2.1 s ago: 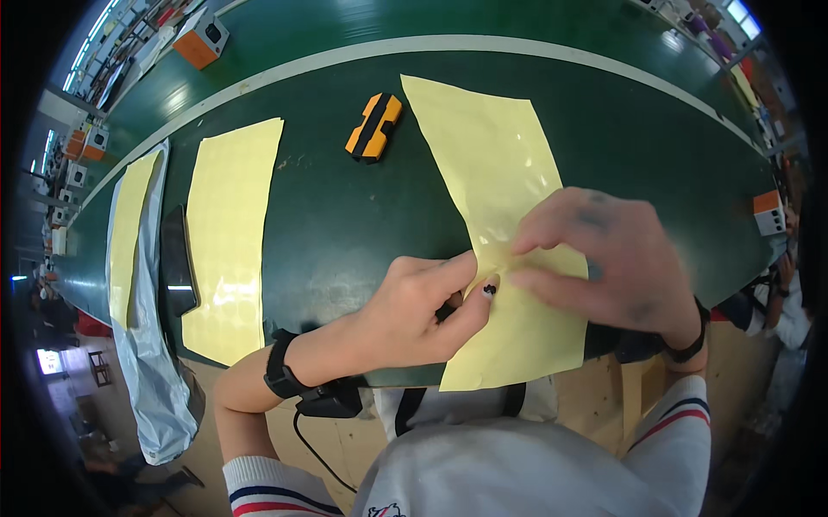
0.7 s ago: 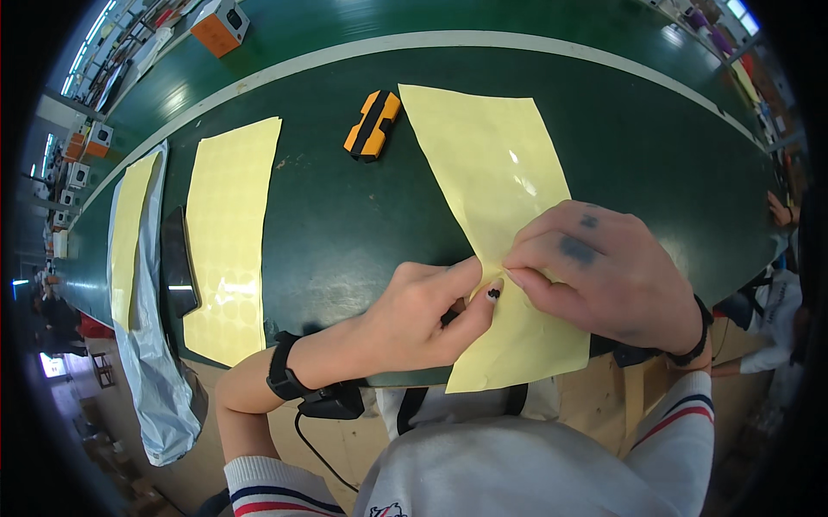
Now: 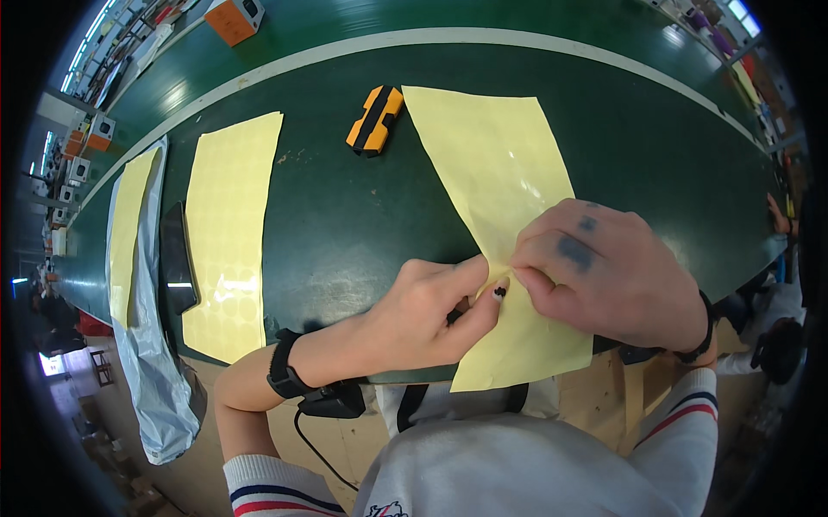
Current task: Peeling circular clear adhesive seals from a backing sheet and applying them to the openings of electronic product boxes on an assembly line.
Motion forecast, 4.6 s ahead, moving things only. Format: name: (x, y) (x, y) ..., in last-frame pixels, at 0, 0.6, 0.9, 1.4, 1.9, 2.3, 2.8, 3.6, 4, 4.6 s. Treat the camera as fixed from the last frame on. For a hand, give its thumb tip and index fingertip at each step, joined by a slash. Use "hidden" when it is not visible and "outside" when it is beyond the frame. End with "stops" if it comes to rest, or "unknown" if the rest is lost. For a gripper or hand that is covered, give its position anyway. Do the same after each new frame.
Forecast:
yellow seal backing sheet: (508, 238) (515, 239) (543, 226) (558, 207) stops
white and orange product box: (235, 17) (235, 17) (235, 17) (235, 17) outside outside (542, 318) (543, 329) (545, 328) (550, 321)
clear round adhesive seal: hidden (526, 242) (557, 197) (586, 157) (606, 127) (617, 109) (599, 177) (571, 246) (574, 257) (549, 273)
left hand: (491, 299)/(476, 298) (488, 293)/(498, 278) (489, 267)/(492, 259) (242, 19)/(226, 2) outside (391, 66)/outside (494, 363)/(550, 315) (503, 380)/(549, 327) stops
right hand: (539, 279)/(538, 261) (539, 240)/(540, 229) (572, 179)/(560, 176) (566, 168)/(558, 177) (574, 162)/(566, 167) (639, 114)/(625, 118) (621, 175)/(613, 167) (597, 248)/(600, 243) (599, 260)/(607, 261) (598, 305)/(612, 299)

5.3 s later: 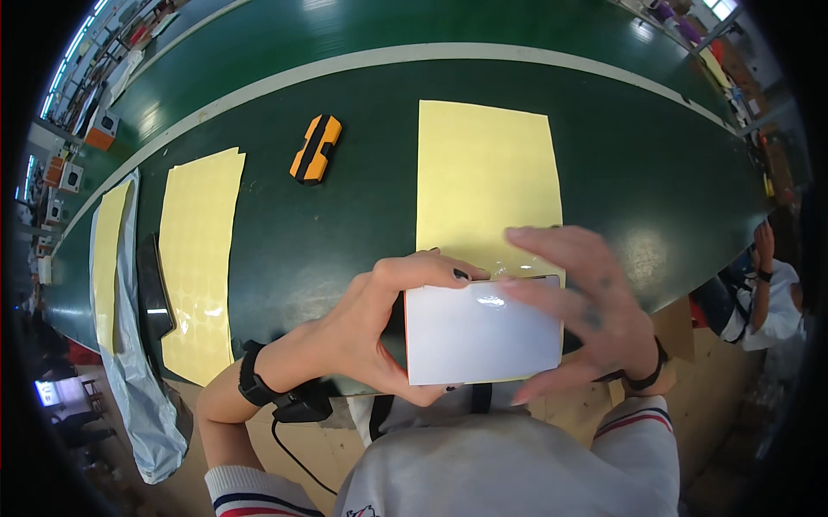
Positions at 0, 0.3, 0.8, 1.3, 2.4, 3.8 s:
yellow seal backing sheet: (489, 220) (489, 220) (489, 220) (489, 220) (461, 252) (426, 261)
white and orange product box: (483, 331) (517, 314) (662, 218) (731, 175) (731, 175) hidden
left hand: (447, 380)/(460, 270) (439, 337)/(462, 243) (429, 316)/(430, 231) (424, 293)/(387, 203) (439, 312)/(447, 281) (429, 322)/(431, 295)
right hand: (523, 390)/(519, 303) (525, 353)/(548, 281) (679, 240)/(705, 216) (575, 291)/(599, 217) (498, 307)/(496, 283) (470, 303)/(463, 294)

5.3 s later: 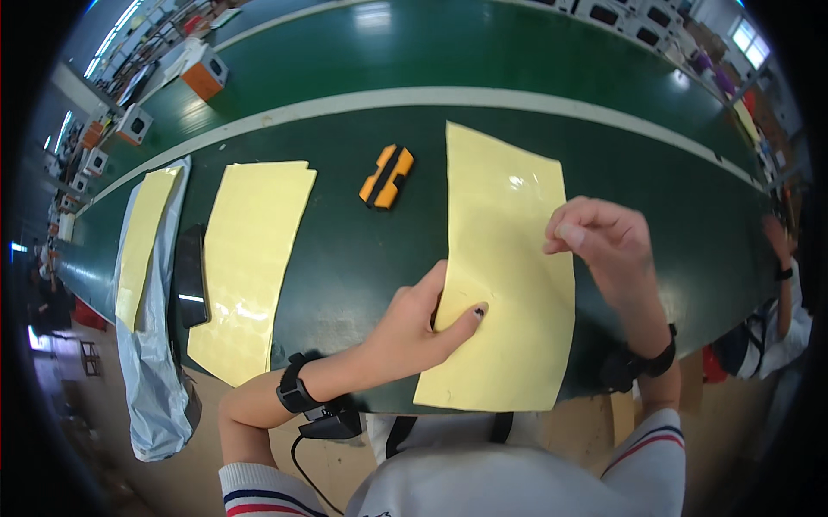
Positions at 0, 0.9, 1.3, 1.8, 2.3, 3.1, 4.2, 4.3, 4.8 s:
yellow seal backing sheet: (505, 274) (472, 250) stops
white and orange product box: (203, 71) (203, 71) (229, 55) (237, 53) (265, 38) (530, 324) (517, 335) (517, 334) (519, 342)
left hand: (480, 310)/(477, 271) (243, 29)/(218, 22) (246, 65)/(224, 49) (248, 58)/(228, 53) (268, 59)/(247, 32) (514, 382)/(558, 325) (515, 390)/(547, 341) (512, 390)/(545, 342) (510, 399)/(542, 353)
right hand: (564, 229)/(553, 231) (565, 205)/(565, 225) (579, 233)/(589, 248) (583, 251)/(586, 257) (585, 203)/(586, 222) (628, 204)/(611, 195) (615, 224)/(599, 217) (610, 232)/(596, 226) (612, 244)/(598, 240)

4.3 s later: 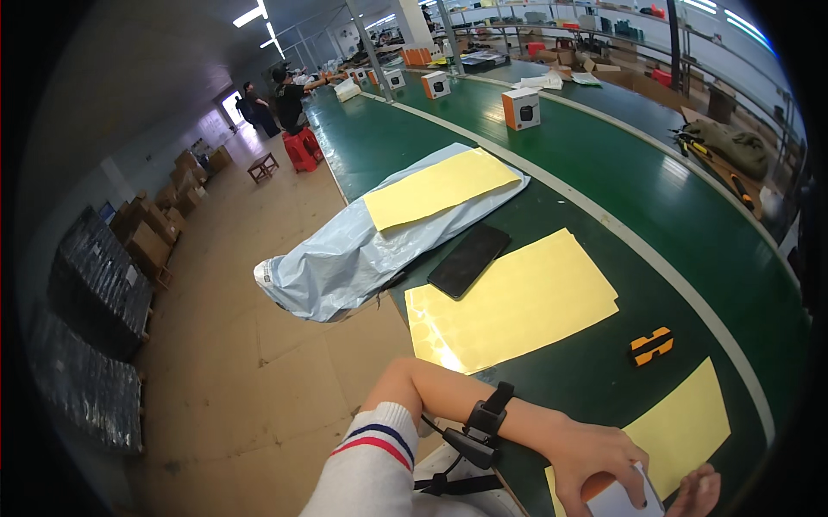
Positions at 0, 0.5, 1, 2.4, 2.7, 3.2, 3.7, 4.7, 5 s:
white and orange product box: (624, 496) (620, 500) (616, 500) (623, 505) (623, 505) (629, 501) (630, 499) (633, 513) hidden
clear round adhesive seal: hidden hidden hidden (672, 482) (654, 483) (641, 493) (628, 489) hidden hidden
left hand: outside/(638, 509) outside/(631, 513) outside/(627, 515) outside/(612, 513) outside/(610, 514) outside/(615, 514) (560, 516)/(613, 514) (547, 493)/(630, 457) (543, 495)/(620, 453)
right hand: (703, 484)/(701, 475) (698, 490)/(695, 483) (692, 490)/(689, 485) (683, 488)/(683, 487) (660, 494)/(666, 489) (647, 503)/(653, 497) outside outside/(657, 503) unknown

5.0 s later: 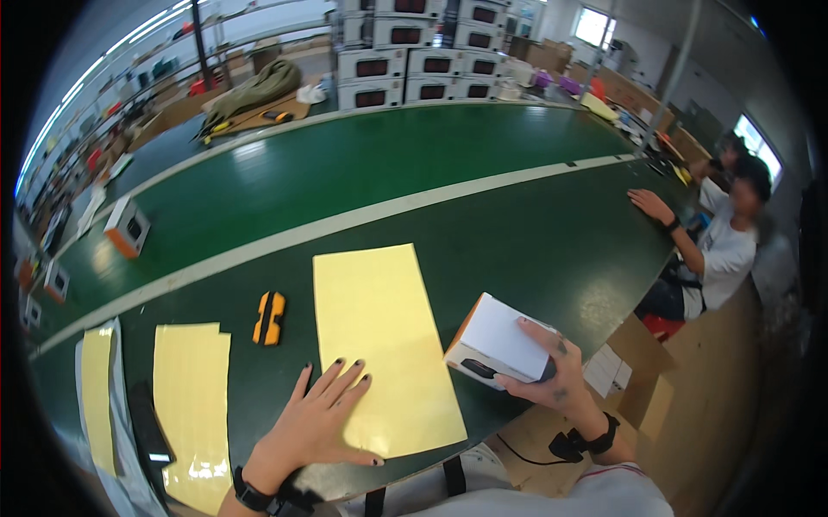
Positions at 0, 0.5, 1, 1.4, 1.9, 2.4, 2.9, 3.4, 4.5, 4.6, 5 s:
yellow seal backing sheet: (384, 349) (384, 349) (384, 349) (377, 342) (384, 332) (422, 316) (456, 342) (440, 373) (410, 382) stops
white and orange product box: (501, 344) (619, 188) (619, 188) (619, 188) hidden hidden hidden hidden hidden hidden hidden
white and orange product box: (127, 226) (127, 226) (127, 226) (147, 218) (178, 196) (293, 257) (327, 297) stops
left hand: (382, 463)/(366, 383) (383, 465)/(366, 384) (264, 373)/(228, 307) (147, 232)/(129, 215) (181, 220)/(174, 204) (282, 288)/(263, 263) (335, 370)/(311, 328) (407, 402)/(409, 372) (397, 416)/(394, 401) (397, 414)/(393, 399) (388, 399)/(383, 385)
right hand: (504, 379)/(523, 321) (589, 271)/(609, 243) (441, 417)/(429, 360) (448, 431)/(424, 347) (447, 405)/(430, 355) (484, 380)/(486, 336) (507, 404)/(514, 391) (504, 437)/(501, 403) (421, 399)/(419, 388) (422, 396)/(421, 386) (423, 386)/(419, 370)

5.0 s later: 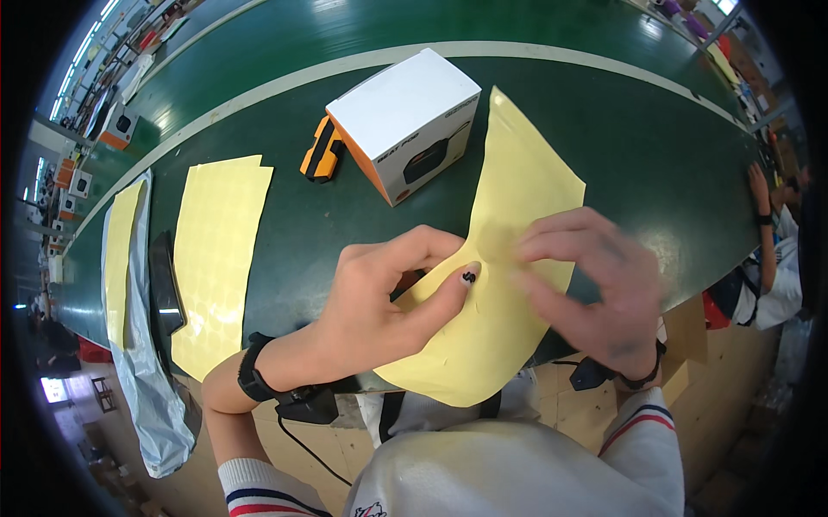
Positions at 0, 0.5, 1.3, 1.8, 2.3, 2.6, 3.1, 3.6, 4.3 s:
yellow seal backing sheet: (498, 265) (490, 257) (473, 267) (461, 288) (461, 288) (461, 288) (461, 288) (461, 288) (487, 261)
white and orange product box: (404, 125) (404, 125) (404, 125) (404, 125) (409, 167) (407, 169) (399, 164) (382, 162) (496, 59)
clear round adhesive seal: hidden hidden (537, 210) (480, 135) (424, 76) (382, 108) (374, 122) hidden hidden
left hand: (466, 281)/(465, 258) (465, 280)/(467, 258) (440, 233)/(429, 221) (395, 180)/(371, 134) (379, 228)/(393, 163) (381, 229)/(394, 168) (380, 228)/(393, 165) (380, 232)/(389, 170) (450, 360)/(465, 303)
right hand: (523, 275)/(531, 250) (502, 257)/(515, 244) (560, 179)/(539, 185) (575, 64)/(555, 70) (444, 52)/(442, 61) (395, 89)/(397, 87) (390, 105)/(392, 102) (434, 176)/(408, 153) (532, 119)/(537, 25)

